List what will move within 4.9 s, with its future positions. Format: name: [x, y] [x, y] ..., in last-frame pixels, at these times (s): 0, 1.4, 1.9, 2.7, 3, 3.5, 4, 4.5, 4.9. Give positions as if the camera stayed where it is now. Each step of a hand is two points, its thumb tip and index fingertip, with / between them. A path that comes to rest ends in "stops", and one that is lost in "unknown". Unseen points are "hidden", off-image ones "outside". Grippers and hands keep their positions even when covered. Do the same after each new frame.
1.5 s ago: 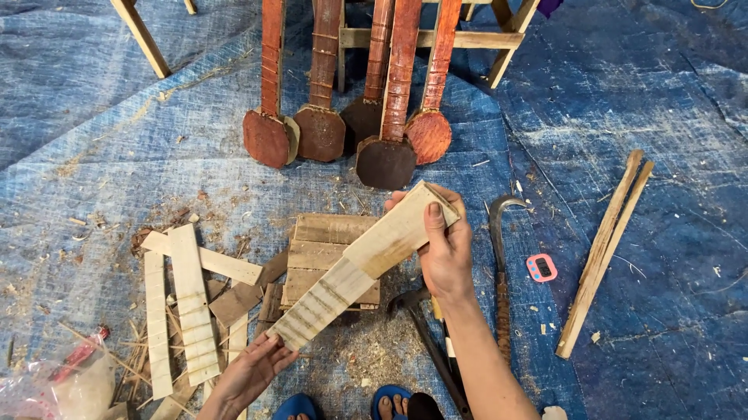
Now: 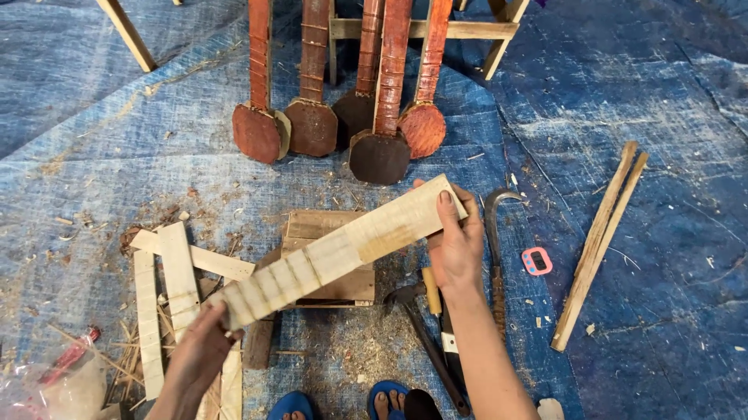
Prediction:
long wide pale plank with dark stripes: [337, 255] [326, 255] [321, 265] [321, 265] [321, 265] [321, 265] [321, 265] [325, 274] [324, 273]
short pale wooden block: [404, 219] [383, 256] [374, 270] [374, 270] [374, 270] [374, 270] [374, 270] [382, 279] [382, 279]
pale plank with dark stripes: [182, 292] [182, 292] [182, 292] [169, 296] [166, 302] [135, 331] [151, 308] stops
left hand: [222, 303]/[235, 303] [229, 343]/[238, 330] [190, 386]/[181, 377] [214, 352]/[179, 353] [215, 352]/[180, 356] [209, 374]/[172, 386] [207, 267]/[209, 282] [212, 258]/[217, 264] [221, 253]/[225, 262]
right hand: [444, 199]/[448, 187] [412, 253]/[406, 252] [424, 261]/[414, 272] [430, 291]/[421, 293] [427, 293]/[420, 294] [431, 294]/[424, 295] [437, 291]/[427, 297] [414, 269]/[405, 273] [403, 276]/[401, 278]

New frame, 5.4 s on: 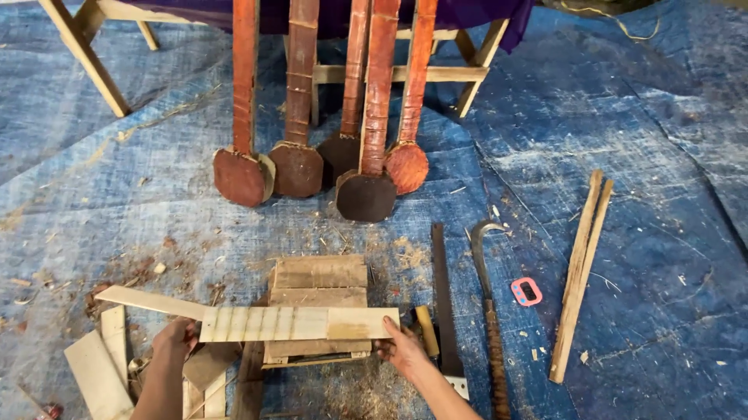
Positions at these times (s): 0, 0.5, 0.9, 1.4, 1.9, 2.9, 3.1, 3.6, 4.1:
long wide pale plank with dark stripes: [300, 324] [298, 322] [311, 321] [379, 308] [340, 320] [339, 293] [338, 295] [343, 291] [337, 282]
short pale wooden block: [362, 323] [363, 323] [375, 314] [392, 259] [344, 290] [344, 281] [343, 283] [349, 288] [425, 302]
narrow plain pale plank: [158, 303] [159, 303] [141, 324] [255, 213] [321, 267] [317, 281] [316, 281] [323, 276] [318, 282]
left hand: [189, 316]/[191, 319] [190, 302]/[195, 310] [133, 321]/[128, 323] [270, 279]/[261, 255] [307, 308]/[308, 277] [327, 314]/[328, 286] [323, 311]/[325, 284] [325, 311]/[328, 288] [321, 312]/[320, 298]
right hand: [386, 320]/[381, 322] [387, 320]/[382, 314] [400, 313]/[394, 313] [391, 251]/[387, 222] [343, 276]/[332, 270] [355, 276]/[338, 270] [356, 278]/[339, 269] [358, 277]/[343, 274] [432, 288]/[433, 283]

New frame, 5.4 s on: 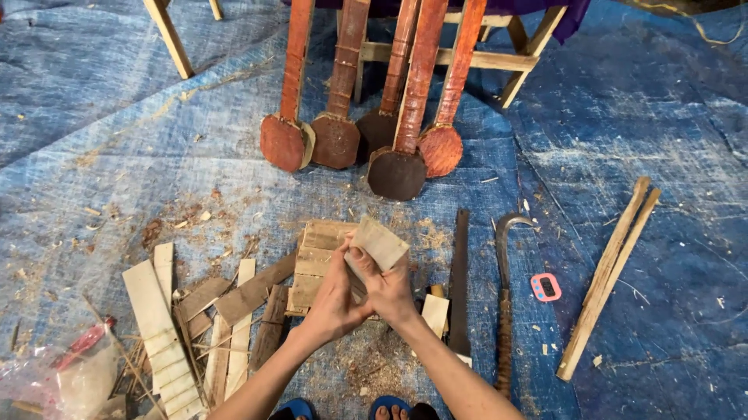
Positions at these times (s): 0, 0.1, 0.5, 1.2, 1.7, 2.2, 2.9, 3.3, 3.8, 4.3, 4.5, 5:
long wide pale plank with dark stripes: [369, 257] [367, 256] [343, 257] [485, 364] [452, 274] [418, 262] [451, 257] [445, 262] [468, 264] [448, 269] [436, 272] [398, 273]
narrow plain pale plank: hidden hidden hidden hidden hidden [404, 304] [423, 285] [420, 288] [444, 270] [431, 272] [420, 275] [376, 275]
left hand: [382, 298]/[356, 236] [378, 290]/[347, 237] [366, 292]/[342, 246] [465, 374]/[487, 276] [430, 304]/[427, 268] [420, 325]/[425, 299] [397, 334]/[399, 302] [394, 331]/[404, 305] [340, 321]/[358, 290] [329, 307]/[342, 287] [323, 316]/[331, 299] [272, 307]/[283, 283]
right hand: [349, 251]/[345, 244] [343, 249]/[338, 243] [530, 232]/[508, 252] [514, 241]/[494, 266] [487, 239]/[454, 250] [426, 272]/[416, 237] [466, 235]/[477, 218] [467, 231]/[481, 217] [530, 230]/[526, 229] [518, 235]/[509, 235] [504, 242]/[490, 235] [457, 243]/[447, 231]

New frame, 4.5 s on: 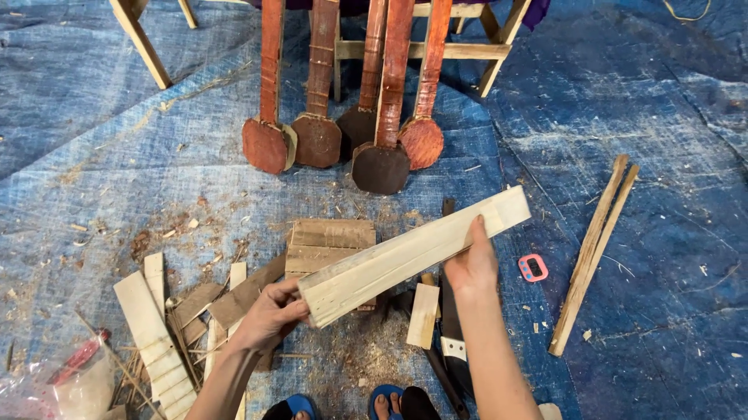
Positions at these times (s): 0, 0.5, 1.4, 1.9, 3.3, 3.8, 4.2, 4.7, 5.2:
long wide pale plank with dark stripes: [418, 254] [384, 260] [323, 254] [315, 253] [369, 259] [362, 258] [341, 250] [326, 248] [326, 253]
narrow plain pale plank: [403, 259] [363, 264] [282, 253] [267, 253] [342, 254] [333, 255] [322, 243] [307, 238] [307, 245]
left hand: [309, 307]/[316, 289] [258, 302]/[269, 278] [241, 267]/[227, 251] [241, 261]/[227, 241] [243, 273]/[235, 248] [244, 270]/[240, 251] [259, 254]/[254, 245] [260, 264]/[256, 259] [257, 259]/[254, 254]
right hand: [483, 220]/[470, 215] [436, 224]/[427, 213] [422, 234]/[417, 219] [429, 237]/[427, 217] [424, 247]/[425, 223] [414, 235]/[417, 218] [391, 237]/[391, 234] [367, 242]/[382, 259] [426, 258]/[443, 266]

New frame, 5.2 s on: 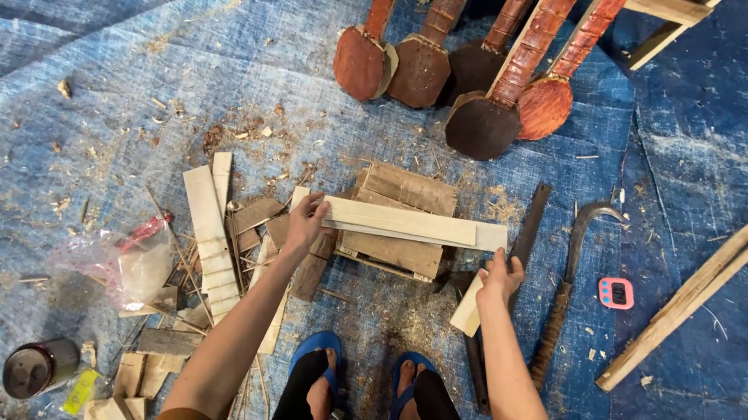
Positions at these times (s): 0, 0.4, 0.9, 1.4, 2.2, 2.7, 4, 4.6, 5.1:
long wide pale plank with dark stripes: [411, 230] [396, 226] [385, 221] [379, 208] [398, 211] [398, 211] [391, 204] stops
narrow plain pale plank: [399, 220] [384, 218] [374, 210] [373, 198] [388, 206] [388, 206] [373, 192] stops
small slatted wooden stool: [397, 220] [397, 220] [397, 220] [397, 220] [397, 225] [396, 234] stops
left hand: [327, 200]/[323, 192] [305, 202]/[304, 192] [287, 203]/[287, 193] [292, 194]/[290, 187] [351, 225]/[338, 227] [355, 256]/[342, 251] [304, 191]/[301, 181] stops
right hand: [501, 249]/[516, 261] [473, 240]/[491, 240] [434, 231]/[451, 203] [428, 226]/[454, 200] [414, 266]/[438, 263] [418, 282]/[443, 276] [411, 221]/[426, 189] [413, 224]/[422, 195] [413, 223]/[420, 197]

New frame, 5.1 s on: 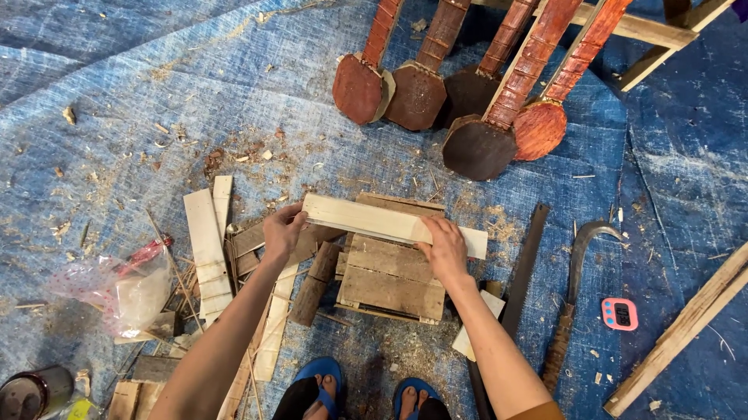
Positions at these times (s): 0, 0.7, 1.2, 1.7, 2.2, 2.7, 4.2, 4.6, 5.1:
long wide pale plank with dark stripes: [394, 230] [396, 230] [398, 232] [400, 232] [412, 229] [416, 229] [405, 228] [395, 228] [388, 228]
narrow plain pale plank: [378, 220] [382, 221] [385, 223] [387, 224] [405, 223] [412, 224] [399, 223] [382, 220] [373, 218]
left hand: [304, 215]/[303, 205] [303, 214]/[304, 204] [303, 212]/[301, 205] [341, 207]/[343, 188] [395, 235]/[408, 214] [389, 238]/[400, 212] [392, 232]/[398, 212] [395, 233]/[402, 214] [292, 212]/[284, 202]
right hand: [415, 245]/[422, 219] [412, 244]/[420, 220] [413, 243]/[420, 220] [414, 243]/[420, 219] [418, 244]/[422, 219] [413, 241]/[413, 217] [438, 240]/[448, 222] stops

